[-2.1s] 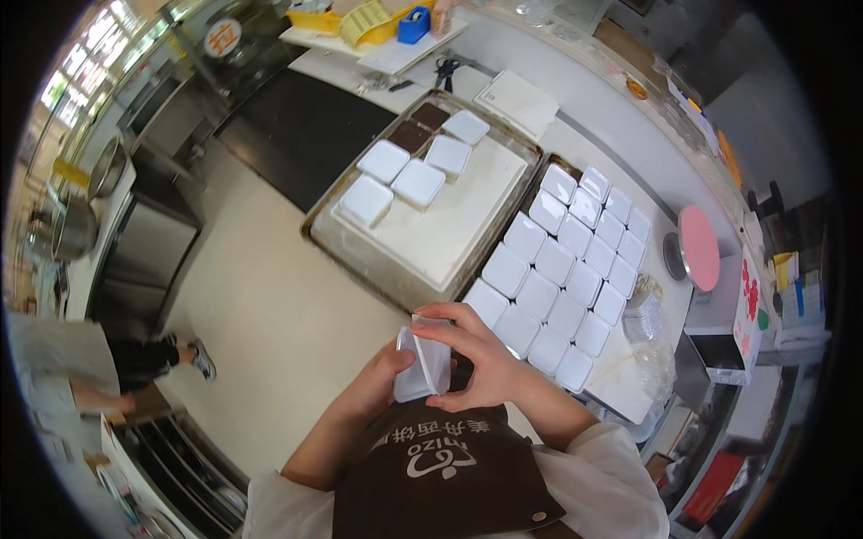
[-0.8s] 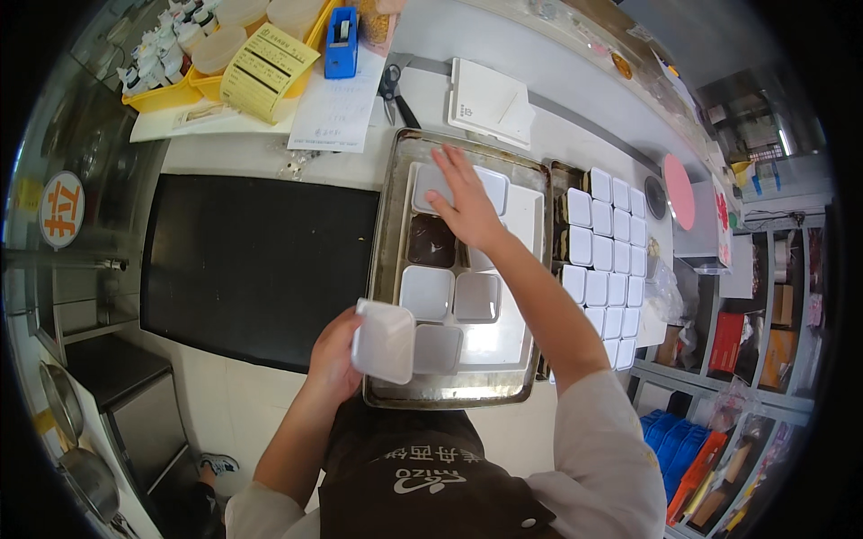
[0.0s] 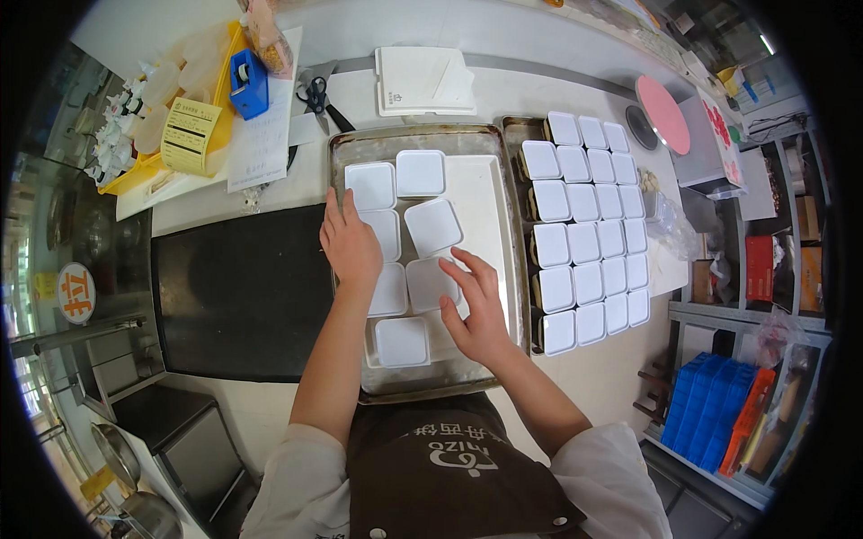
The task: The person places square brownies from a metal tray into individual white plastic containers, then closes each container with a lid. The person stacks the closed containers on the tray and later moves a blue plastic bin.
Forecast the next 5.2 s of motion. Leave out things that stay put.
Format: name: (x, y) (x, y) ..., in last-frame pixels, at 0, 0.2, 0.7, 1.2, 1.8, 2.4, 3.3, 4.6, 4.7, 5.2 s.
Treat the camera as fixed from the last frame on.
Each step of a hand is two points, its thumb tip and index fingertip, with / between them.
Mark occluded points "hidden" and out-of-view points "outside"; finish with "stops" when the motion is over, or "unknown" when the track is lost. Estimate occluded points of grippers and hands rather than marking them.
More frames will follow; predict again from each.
white square plastic lid: (379, 234) (379, 234) (370, 237) (365, 237) (369, 237) (374, 233) (373, 237) (354, 238) (356, 253) (490, 352)
clear container of chocolate-topped cake: (379, 239) (379, 239) (379, 239) (379, 239) (379, 239) (379, 239) (373, 242) (356, 238) (358, 244) (499, 356)
left hand: (358, 223)/(346, 195) (363, 220)/(358, 189) (390, 225)/(384, 192) (388, 224)/(379, 192) (393, 230)/(394, 198) (356, 230)/(338, 214) (356, 234)/(347, 231) (317, 221)/(321, 220) (320, 229)/(323, 227) (468, 318)/(467, 313)
right hand: (448, 299)/(443, 261) (464, 306)/(458, 270) (503, 312)/(502, 278) (505, 320)/(502, 286) (483, 382)/(482, 356) (453, 351)/(453, 321) (393, 248)/(394, 210) (366, 222)/(375, 214) (371, 233)/(377, 217) (510, 333)/(498, 321)

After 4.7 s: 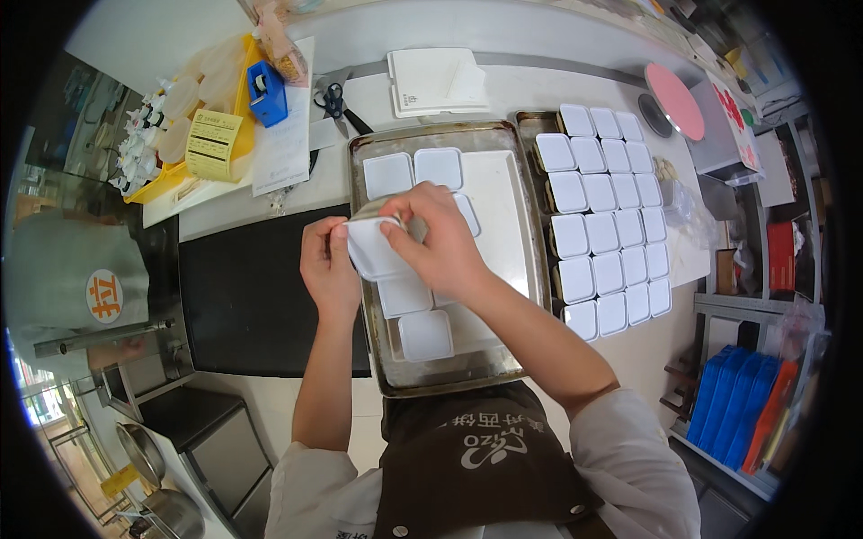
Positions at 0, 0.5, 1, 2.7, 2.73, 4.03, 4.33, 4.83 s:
white square plastic lid: (378, 248) (511, 342) (513, 395) hidden hidden hidden hidden hidden
clear container of chocolate-topped cake: (379, 239) (507, 344) (519, 358) hidden hidden hidden hidden hidden
clear plastic bag of lids: (684, 212) (684, 212) (684, 212) (684, 212) (684, 212) (674, 201) (647, 77) (601, 63)
yellowish cleaning cloth: (663, 170) (663, 170) (663, 170) (663, 170) (663, 170) (663, 170) (663, 170) (669, 193)
left hand: (342, 227)/(346, 225) (488, 309)/(488, 304) (485, 387)/(493, 309) (666, 440)/(687, 427) (667, 435)/(688, 422) (671, 186)/(673, 181) (643, 62)/(641, 49) (659, 187)/(653, 168)
right hand: (391, 228)/(396, 212) (528, 321)/(517, 311) (521, 409)/(531, 372) (682, 424)/(675, 409) (685, 425)/(679, 411) (661, 373)/(657, 372) (684, 330)/(679, 329) (701, 313)/(696, 311)

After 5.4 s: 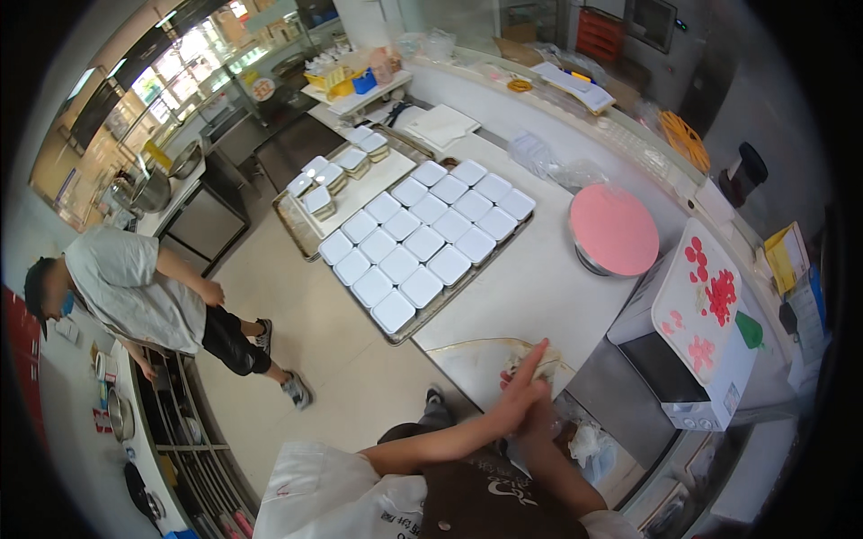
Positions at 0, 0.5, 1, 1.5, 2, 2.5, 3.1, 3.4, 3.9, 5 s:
yellowish cleaning cloth: (529, 371) (371, 390) (250, 437) outside outside outside outside (332, 526) (312, 513) (293, 476)
left hand: (542, 379)/(544, 344) (348, 366)/(382, 353) (258, 425)/(257, 408) outside/(309, 528) outside outside outside outside outside outside
right hand: (524, 373)/(514, 354) (406, 392)/(413, 373) (278, 426)/(280, 427) (312, 531)/(312, 525) outside outside (318, 527)/(310, 513) (353, 509)/(353, 496) (328, 499)/(332, 489) (297, 466)/(302, 468)

